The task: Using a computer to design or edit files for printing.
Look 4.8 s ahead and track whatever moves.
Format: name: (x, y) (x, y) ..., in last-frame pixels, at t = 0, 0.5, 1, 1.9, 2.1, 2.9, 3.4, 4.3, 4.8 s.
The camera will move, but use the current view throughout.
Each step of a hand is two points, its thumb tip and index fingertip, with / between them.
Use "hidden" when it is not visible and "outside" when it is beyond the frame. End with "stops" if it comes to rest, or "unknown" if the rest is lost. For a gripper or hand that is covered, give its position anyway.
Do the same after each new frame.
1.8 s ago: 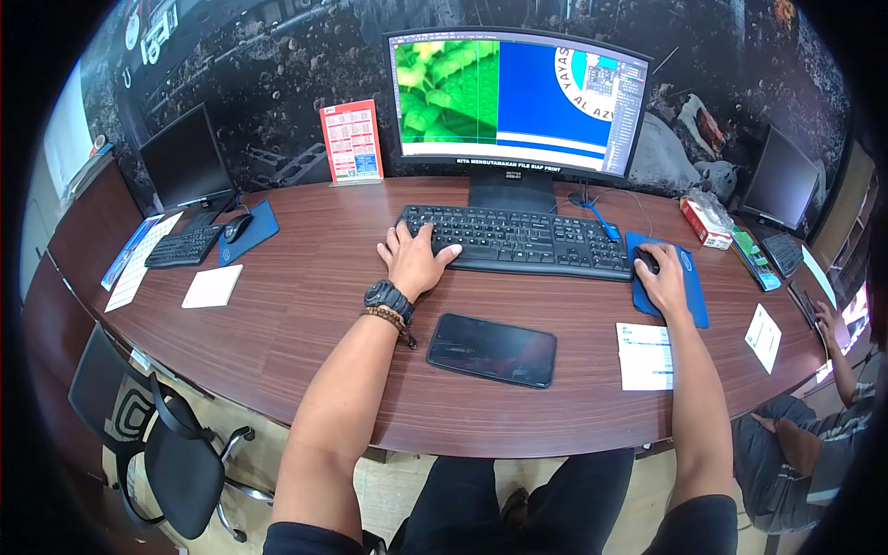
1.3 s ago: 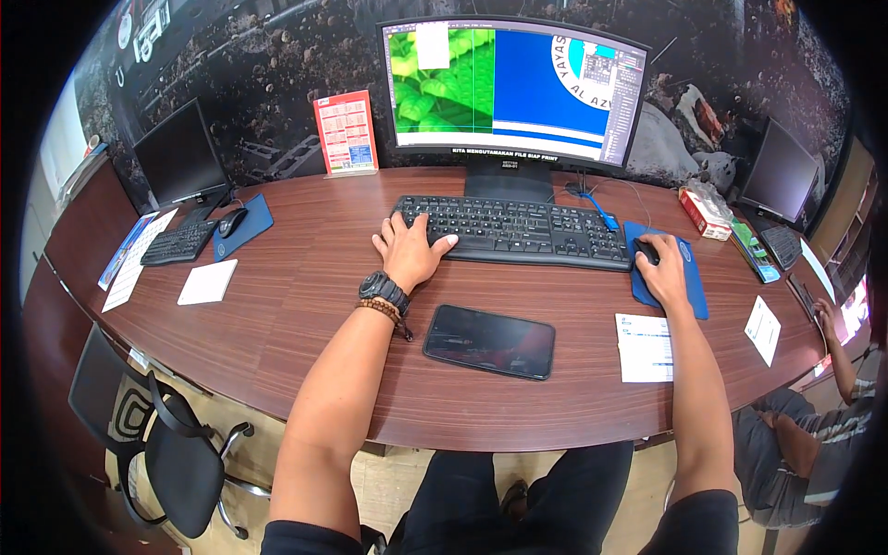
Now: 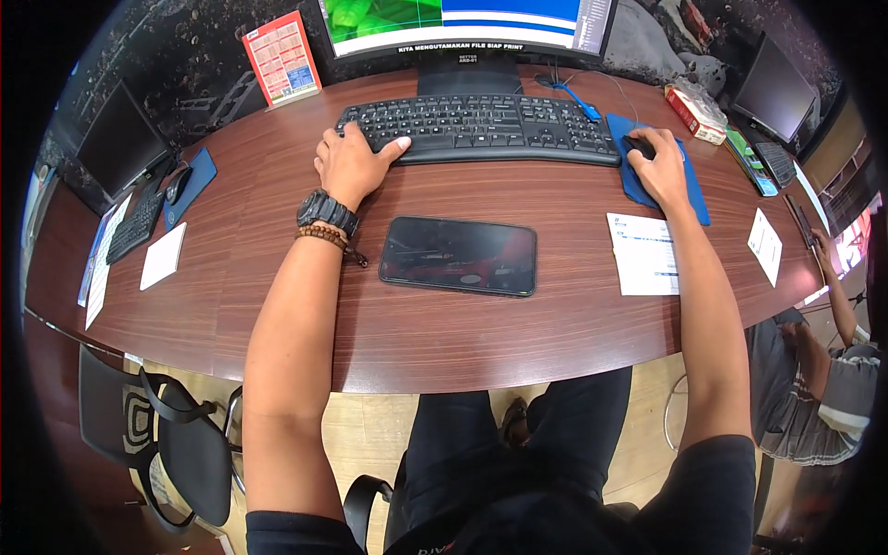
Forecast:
right hand: (636, 152)/(636, 135) (635, 151)/(635, 134) (635, 152)/(636, 135) (635, 151)/(631, 138) (636, 152)/(635, 136) (532, 127)/(531, 118) (518, 108)/(515, 101) (477, 111)/(470, 95) (553, 107)/(549, 99)

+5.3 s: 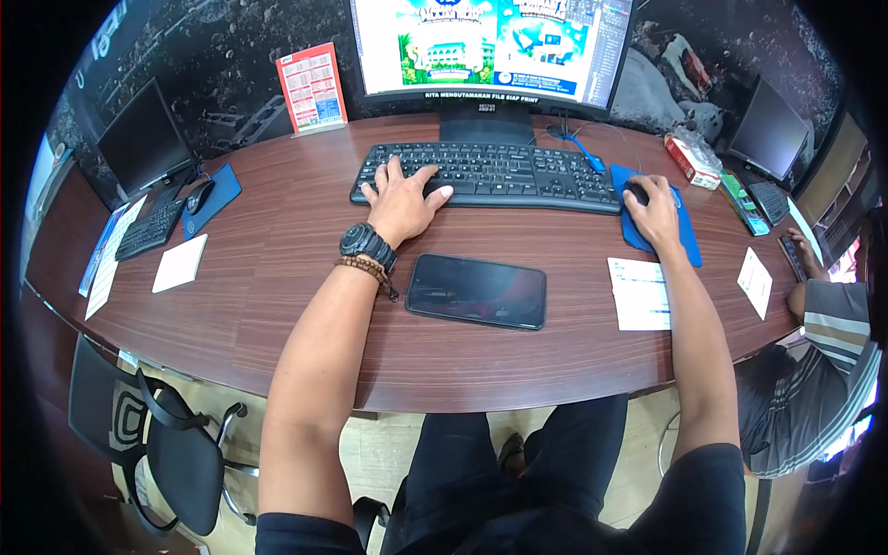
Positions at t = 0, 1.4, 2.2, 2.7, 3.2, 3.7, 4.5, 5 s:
left hand: (447, 193)/(431, 169) (412, 184)/(378, 181) (413, 183)/(384, 171) (411, 180)/(375, 170) (411, 182)/(377, 183) (409, 177)/(385, 161) (431, 184)/(413, 169) (430, 186)/(413, 170)

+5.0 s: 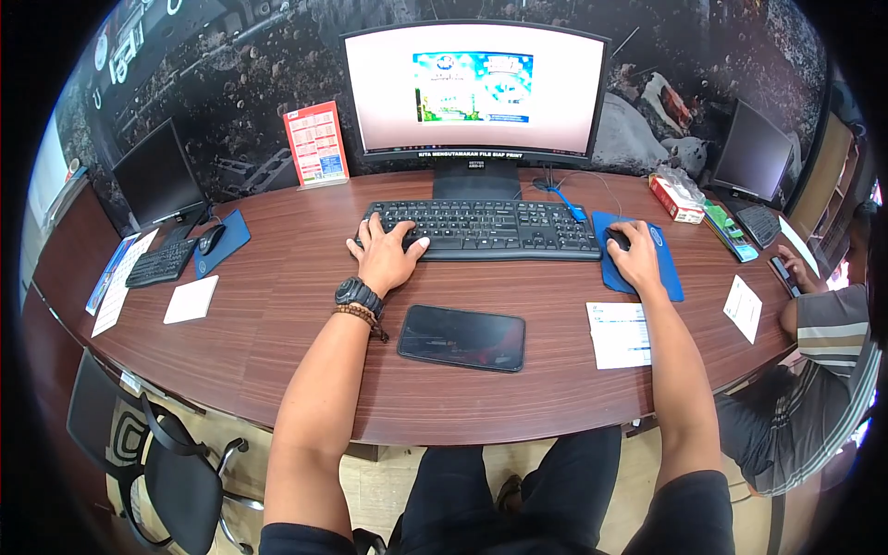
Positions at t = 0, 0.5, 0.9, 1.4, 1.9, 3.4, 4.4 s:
left hand: (425, 243)/(410, 227) (427, 245)/(412, 230) (425, 239)/(411, 231) (420, 229)/(392, 225) (418, 232)/(391, 212) (391, 247)/(414, 223) (428, 244)/(392, 217)
right hand: (614, 243)/(615, 226) (613, 242)/(615, 226) (611, 242)/(614, 227) (611, 227)/(613, 208) (596, 225)/(594, 212) (491, 226)/(474, 227) (511, 236)/(515, 223)

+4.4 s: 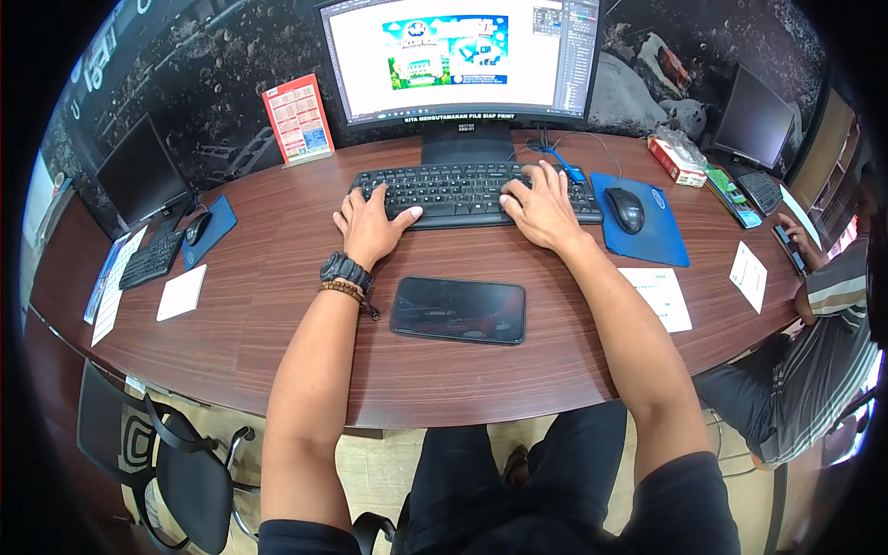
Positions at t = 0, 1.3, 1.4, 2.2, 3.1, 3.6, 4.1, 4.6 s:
left hand: (418, 212)/(379, 187) (409, 204)/(375, 197) (407, 203)/(374, 196) (400, 208)/(373, 192) (401, 207)/(374, 197) (401, 204)/(376, 200) (416, 206)/(371, 189) (418, 208)/(373, 190)
right hand: (505, 200)/(508, 186) (611, 202)/(615, 187) (611, 202)/(614, 187) unknown

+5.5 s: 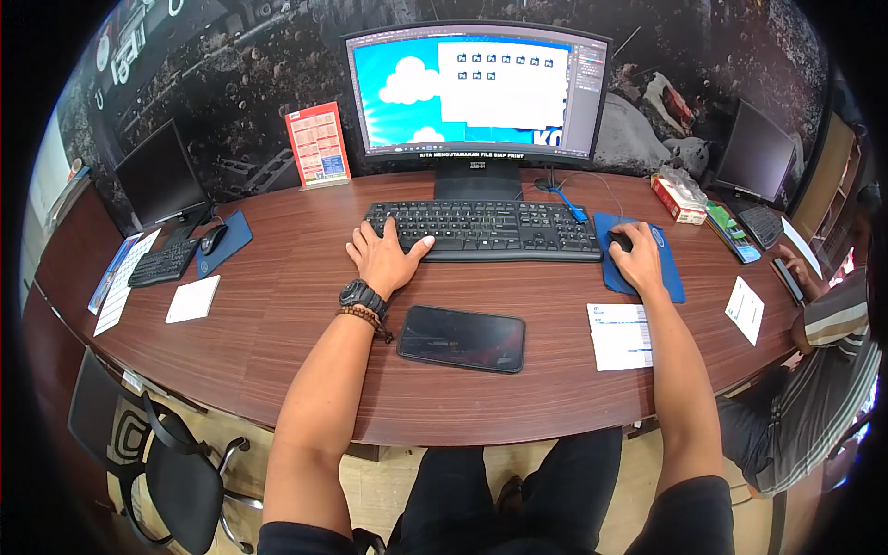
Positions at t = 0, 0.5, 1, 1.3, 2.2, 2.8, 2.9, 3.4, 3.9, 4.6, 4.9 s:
right hand: (617, 244)/(618, 230) (618, 245)/(618, 231) (618, 244)/(620, 228) (617, 241)/(619, 225) (602, 243)/(603, 239) (599, 240)/(600, 236) (601, 239)/(601, 232) (616, 242)/(619, 226) (616, 242)/(623, 230) (611, 239)/(616, 225) (610, 242)/(614, 226)

